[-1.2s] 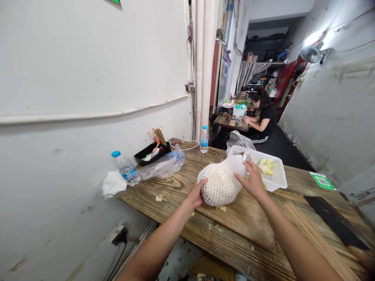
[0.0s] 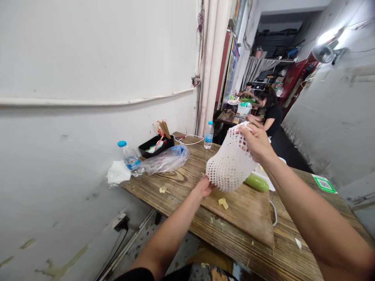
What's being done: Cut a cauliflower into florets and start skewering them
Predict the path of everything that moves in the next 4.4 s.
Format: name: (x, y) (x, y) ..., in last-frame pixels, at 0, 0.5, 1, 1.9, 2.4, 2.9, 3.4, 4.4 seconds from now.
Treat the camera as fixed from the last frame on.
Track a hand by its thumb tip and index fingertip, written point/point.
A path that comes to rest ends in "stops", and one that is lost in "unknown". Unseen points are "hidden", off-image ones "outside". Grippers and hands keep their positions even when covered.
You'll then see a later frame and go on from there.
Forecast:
cauliflower head: (225, 171) (225, 171) (221, 168) (218, 182) (218, 175) (217, 169) stops
white foam net sleeve: (231, 161) (235, 159) (243, 165) (256, 198) (248, 224) (252, 227) (252, 234) (257, 237)
left hand: (216, 174)/(215, 171) (210, 167)/(222, 171) (205, 165)/(213, 164) (210, 178)/(206, 168) unknown
right hand: (239, 125)/(237, 133) (248, 126)/(245, 132) (269, 155)/(274, 162) (260, 162)/(259, 176) (253, 227)/(266, 201) (262, 233)/(259, 226) (254, 232)/(254, 225) (255, 235)/(257, 227)

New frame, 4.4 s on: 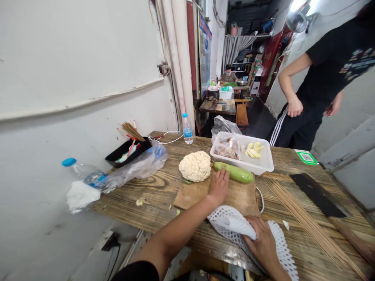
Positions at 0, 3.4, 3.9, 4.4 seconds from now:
white foam net sleeve: (245, 233) hidden hidden (143, 243)
translucent plastic bag: (139, 166) (125, 202) (133, 217) (139, 230)
left hand: (225, 182)/(230, 172) (181, 277)/(206, 269) unknown

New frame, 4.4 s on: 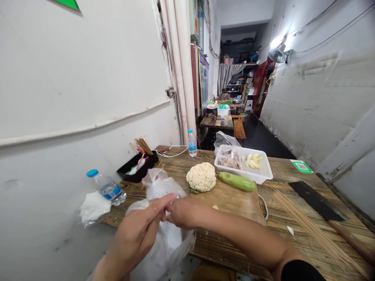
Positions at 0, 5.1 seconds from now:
left hand: (160, 211)/(175, 194) (211, 186)/(197, 164)

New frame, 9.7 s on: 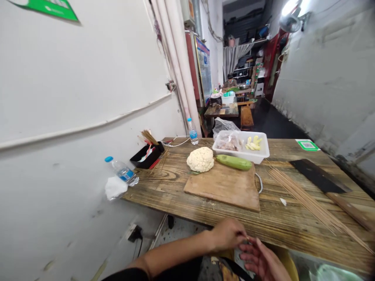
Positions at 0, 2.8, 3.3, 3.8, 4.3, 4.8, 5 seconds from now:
cauliflower head: (200, 159) (226, 180) (220, 172) (222, 177) (219, 178) stops
cleaver with wooden handle: (323, 181) (323, 181) (331, 176) (338, 172) (254, 205) (253, 202) (251, 201)
left hand: (239, 234)/(240, 236) (223, 167)/(222, 174) (225, 172)/(219, 161) (219, 176)/(219, 167) (219, 176)/(220, 171) stops
right hand: (253, 241)/(244, 242) (233, 196)/(241, 180) unknown

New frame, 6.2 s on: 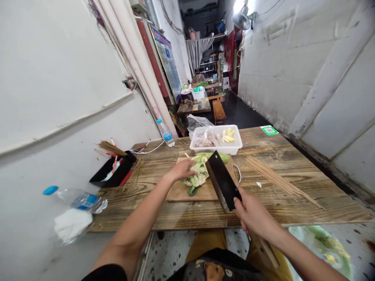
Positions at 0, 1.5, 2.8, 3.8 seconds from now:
cauliflower head: (197, 173) (196, 174) (193, 172) (185, 171)
cleaver with wooden handle: (227, 189) (219, 187) (219, 179) (202, 188)
left hand: (196, 172)/(197, 162) (195, 171)/(195, 163) (191, 174)/(194, 164) (184, 164)/(184, 164)
right hand: (234, 197)/(231, 198) (225, 195)/(223, 195) (223, 186)/(221, 185) (206, 195)/(205, 196)

